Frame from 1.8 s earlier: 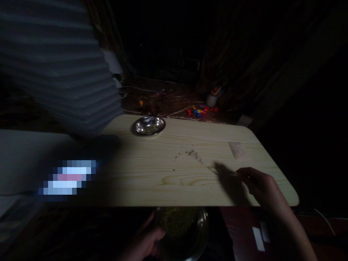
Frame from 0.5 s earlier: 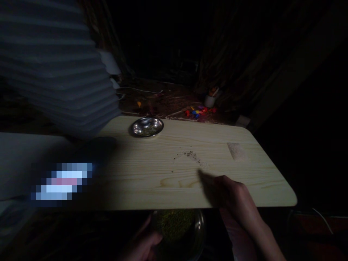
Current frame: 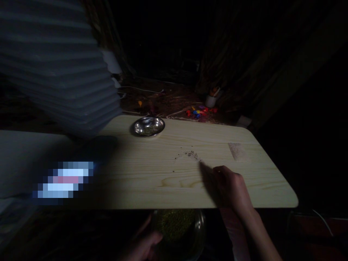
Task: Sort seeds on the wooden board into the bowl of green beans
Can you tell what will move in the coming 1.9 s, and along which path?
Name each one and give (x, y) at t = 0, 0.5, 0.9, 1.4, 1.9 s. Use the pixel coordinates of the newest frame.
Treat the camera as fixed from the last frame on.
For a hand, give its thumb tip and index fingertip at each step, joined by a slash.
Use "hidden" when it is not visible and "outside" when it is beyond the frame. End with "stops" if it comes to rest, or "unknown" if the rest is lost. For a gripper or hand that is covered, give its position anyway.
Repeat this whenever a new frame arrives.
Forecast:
clear plastic scraper: (208, 169) (205, 163) (202, 161) (204, 163) (206, 162)
right hand: (216, 175)/(213, 173) (213, 168)/(210, 167) (211, 164)/(207, 163) (212, 167)/(210, 166) (214, 166)/(211, 164)

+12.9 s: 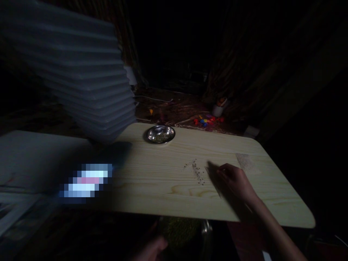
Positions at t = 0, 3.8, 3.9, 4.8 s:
clear plastic scraper: (216, 181) (212, 179) (206, 183) (206, 204)
left hand: (170, 229)/(177, 226) (166, 244)/(171, 224) (165, 243)/(168, 225) (167, 242)/(173, 227)
right hand: (218, 172)/(218, 174) (216, 174)/(214, 174) (214, 179)/(211, 180) (215, 199)/(212, 201)

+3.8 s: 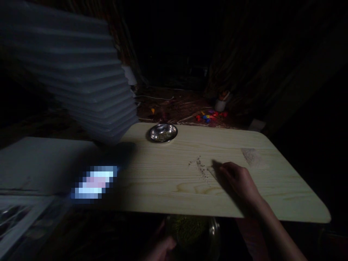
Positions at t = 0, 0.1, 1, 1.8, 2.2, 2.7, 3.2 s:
large steel bowl of green beans: (192, 236) (191, 237) (190, 240) (187, 241) (186, 240) (184, 238) (183, 238)
clear plastic scraper: (216, 175) (211, 180) (212, 201) (207, 201) (205, 201) (201, 203) (201, 202)
left hand: (174, 241)/(177, 221) (173, 239)/(175, 222) (174, 239)/(180, 224) (171, 239)/(176, 217) (169, 238)/(174, 217) (167, 239)/(171, 216) (165, 238)/(169, 217)
right hand: (221, 170)/(219, 170) (219, 175)/(216, 176) (221, 196)/(218, 197) (216, 196)/(213, 198) (212, 194)/(210, 196) (208, 198)/(206, 199) (211, 197)/(209, 199)

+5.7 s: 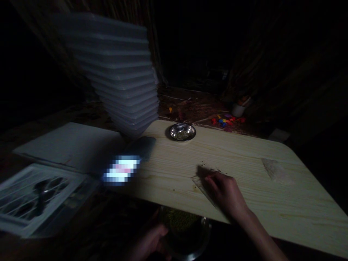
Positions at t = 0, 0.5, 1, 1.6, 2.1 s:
clear plastic scraper: (202, 185) (186, 190) (199, 181) (217, 191) (206, 185)
right hand: (208, 179)/(206, 182) (191, 183)/(190, 188) (212, 179)/(209, 181) (225, 187)/(223, 190) (213, 180)/(209, 182)

